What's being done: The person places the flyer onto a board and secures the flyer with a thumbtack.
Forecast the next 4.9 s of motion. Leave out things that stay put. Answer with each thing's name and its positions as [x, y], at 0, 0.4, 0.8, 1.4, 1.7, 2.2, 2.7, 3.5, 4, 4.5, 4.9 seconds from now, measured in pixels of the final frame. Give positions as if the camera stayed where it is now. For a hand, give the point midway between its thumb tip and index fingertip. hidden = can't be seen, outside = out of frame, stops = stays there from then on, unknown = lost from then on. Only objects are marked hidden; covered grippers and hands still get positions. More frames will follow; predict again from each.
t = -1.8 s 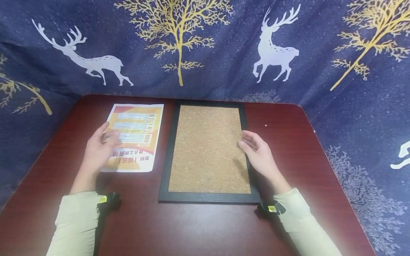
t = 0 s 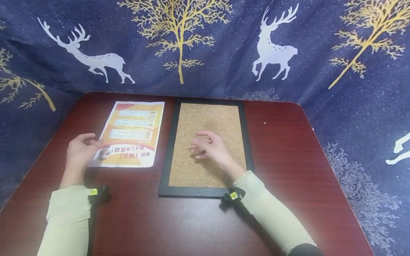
left hand: [94, 138] [96, 140] [96, 142] [97, 142] [99, 142] [97, 143] [99, 144] [101, 145] [100, 147] [97, 141] [97, 141]
right hand: [193, 137] [187, 135] [183, 135] [176, 134] [172, 134] [166, 134] [160, 136] stops

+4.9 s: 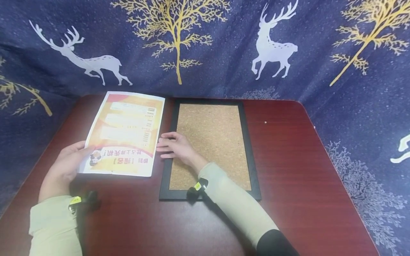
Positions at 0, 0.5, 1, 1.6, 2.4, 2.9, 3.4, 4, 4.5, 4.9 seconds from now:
colorful printed flyer: [126, 131] [133, 132] [140, 133] [154, 135] [175, 139] [188, 140] [199, 140] [208, 140] [213, 139] [213, 139]
left hand: [95, 145] [99, 146] [108, 147] [123, 139] [144, 141] [158, 141] [169, 140] [178, 139] [183, 138] [184, 138]
right hand: [158, 139] [159, 138] [164, 135] [178, 135] [201, 139] [214, 139] [225, 138] [233, 137] [238, 136] [238, 136]

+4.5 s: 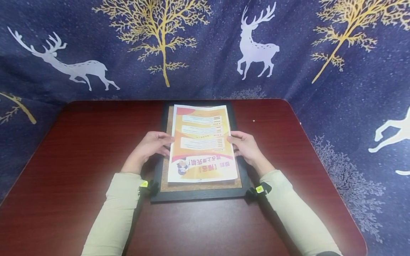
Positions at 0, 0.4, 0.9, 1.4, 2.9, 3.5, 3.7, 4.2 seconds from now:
right hand: [227, 136] [226, 135] [225, 136] [224, 136] [234, 141] [247, 134] [249, 132] [251, 126]

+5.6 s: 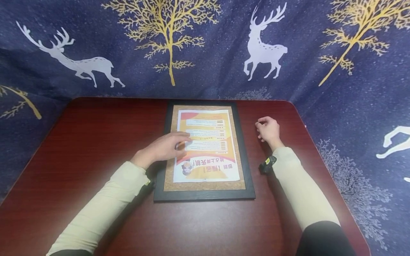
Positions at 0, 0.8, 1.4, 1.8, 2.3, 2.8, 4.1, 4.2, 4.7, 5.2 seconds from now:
small metal thumbtack: [259, 123] [258, 123] [258, 124] [258, 124] [252, 122] [240, 122] [223, 125] [222, 126] stops
right hand: [257, 122] [258, 122] [258, 122] [258, 123] [252, 123] [240, 122] [223, 126] [223, 127] [225, 130] [224, 131]

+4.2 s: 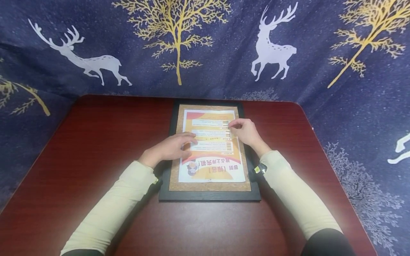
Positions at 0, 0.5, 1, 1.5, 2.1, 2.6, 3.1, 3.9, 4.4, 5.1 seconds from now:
small metal thumbtack: [229, 127] [229, 129] [229, 130] [229, 130] [229, 131] [223, 127] [219, 121] [213, 116] [210, 114] [209, 113]
right hand: [229, 127] [231, 131] [230, 132] [230, 132] [229, 131] [224, 127] [219, 123] [214, 116] [211, 114] [209, 112]

